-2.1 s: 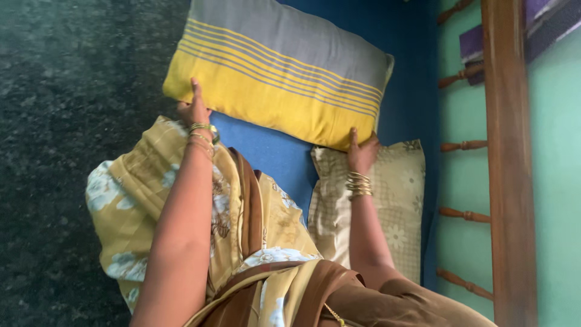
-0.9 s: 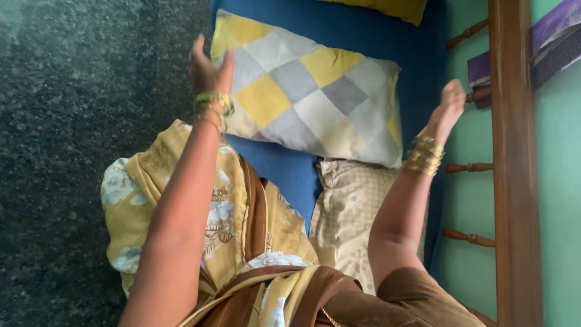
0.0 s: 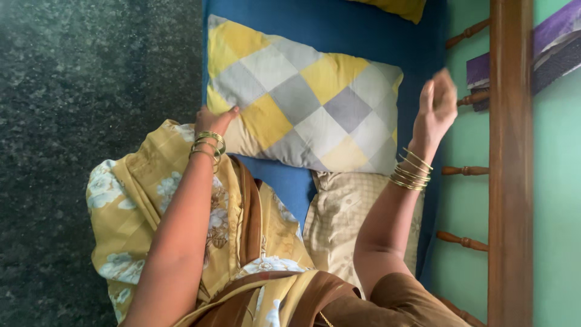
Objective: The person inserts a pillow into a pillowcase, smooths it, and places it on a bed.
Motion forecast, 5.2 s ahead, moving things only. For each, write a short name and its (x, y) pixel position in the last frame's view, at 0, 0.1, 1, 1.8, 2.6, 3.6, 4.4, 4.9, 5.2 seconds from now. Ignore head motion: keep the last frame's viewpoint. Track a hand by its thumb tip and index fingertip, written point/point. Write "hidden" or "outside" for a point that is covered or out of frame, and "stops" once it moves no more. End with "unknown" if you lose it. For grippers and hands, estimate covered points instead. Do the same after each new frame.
yellow and grey patterned pillow: (304, 98) (303, 96) (298, 99) (302, 98) (300, 97) (293, 85) (296, 86) stops
left hand: (240, 106)/(215, 104) (237, 109)/(207, 109) (206, 96)/(212, 96) (235, 105)/(221, 101) (250, 117)/(219, 96) (223, 77)/(197, 58) (225, 99)/(195, 93) stops
right hand: (428, 79)/(444, 67) (452, 79)/(480, 53) (363, 57)/(401, 27) (381, 68)/(416, 47) (388, 68)/(422, 59) (328, 119)/(352, 99) (300, 111)/(329, 90) (454, 96)/(490, 119) (352, 94)/(373, 75)

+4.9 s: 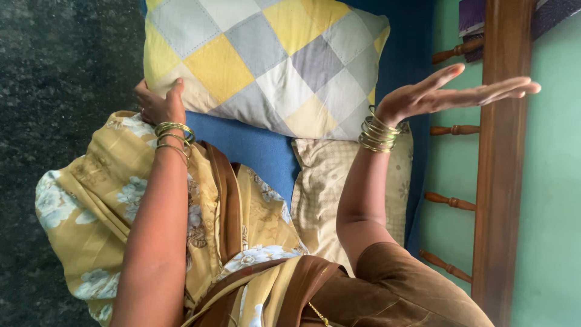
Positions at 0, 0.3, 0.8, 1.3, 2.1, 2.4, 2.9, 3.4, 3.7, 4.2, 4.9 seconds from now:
yellow and grey patterned pillow: (265, 60) (268, 58) (268, 53) (261, 52) (265, 59) (269, 65) (265, 68) (254, 64) (253, 64) (254, 65) (252, 76)
left hand: (181, 82)/(150, 80) (181, 83)/(147, 79) (186, 86)/(155, 85) (174, 80)/(152, 87) (167, 87)/(152, 86) (164, 89)/(157, 85) (169, 93)/(143, 85) (174, 93)/(143, 69) (175, 91)/(129, 74) (169, 95)/(135, 67) (187, 96)/(154, 62)
right hand: (442, 62)/(483, 90) (329, 62)/(351, 38) (398, 15)/(445, 16) outside (224, 34)/(236, 3) (237, 24)/outside outside (184, 39)/outside outside (212, 47)/(232, 9) (221, 103)/(240, 73)

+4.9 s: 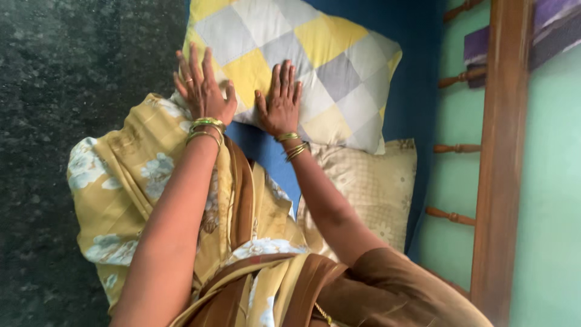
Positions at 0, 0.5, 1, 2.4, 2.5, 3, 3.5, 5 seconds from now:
yellow and grey patterned pillow: (290, 71) (297, 64) (297, 60) (297, 64) (299, 63) (301, 66) (297, 66) (391, 35)
beige floral pillow: (358, 211) (358, 211) (358, 211) (358, 211) (358, 211) (358, 211) (358, 211) (376, 202)
left hand: (228, 82)/(204, 46) (228, 85)/(214, 48) (227, 82)/(212, 45) (230, 87)/(204, 50) (231, 87)/(195, 53) (229, 85)/(184, 64) (219, 69)/(202, 67) (284, 112)/(284, 107)
right hand: (256, 93)/(278, 67) (374, 68)/(419, 62) (357, 29)/(395, 18) (363, 84)/(389, 79) (360, 99)/(386, 95) (370, 123)/(386, 126) (377, 94)/(389, 103) (399, 171)/(411, 180)

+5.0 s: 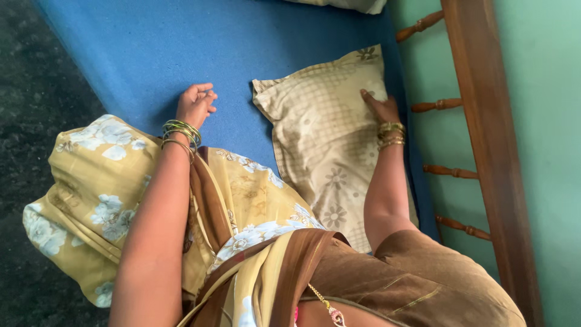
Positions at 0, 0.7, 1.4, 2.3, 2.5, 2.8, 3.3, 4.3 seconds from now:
beige floral pillow: (334, 145) (207, 64) (212, 67) (232, 74) (227, 75) (230, 78) (232, 76) (201, 156)
left hand: (212, 94)/(212, 88) (100, 97)/(108, 90) (119, 79)/(98, 71) (144, 107)/(124, 105) (152, 112)/(111, 103) (164, 120)/(119, 93) (169, 103)/(124, 96) (188, 235)/(166, 223)
right hand: (361, 94)/(381, 95) outside (319, 87)/(328, 84) (144, 90)/(146, 52) (154, 88)/(146, 73) (175, 97)/(177, 94) (187, 115)/(186, 110) (32, 87)/(35, 76)

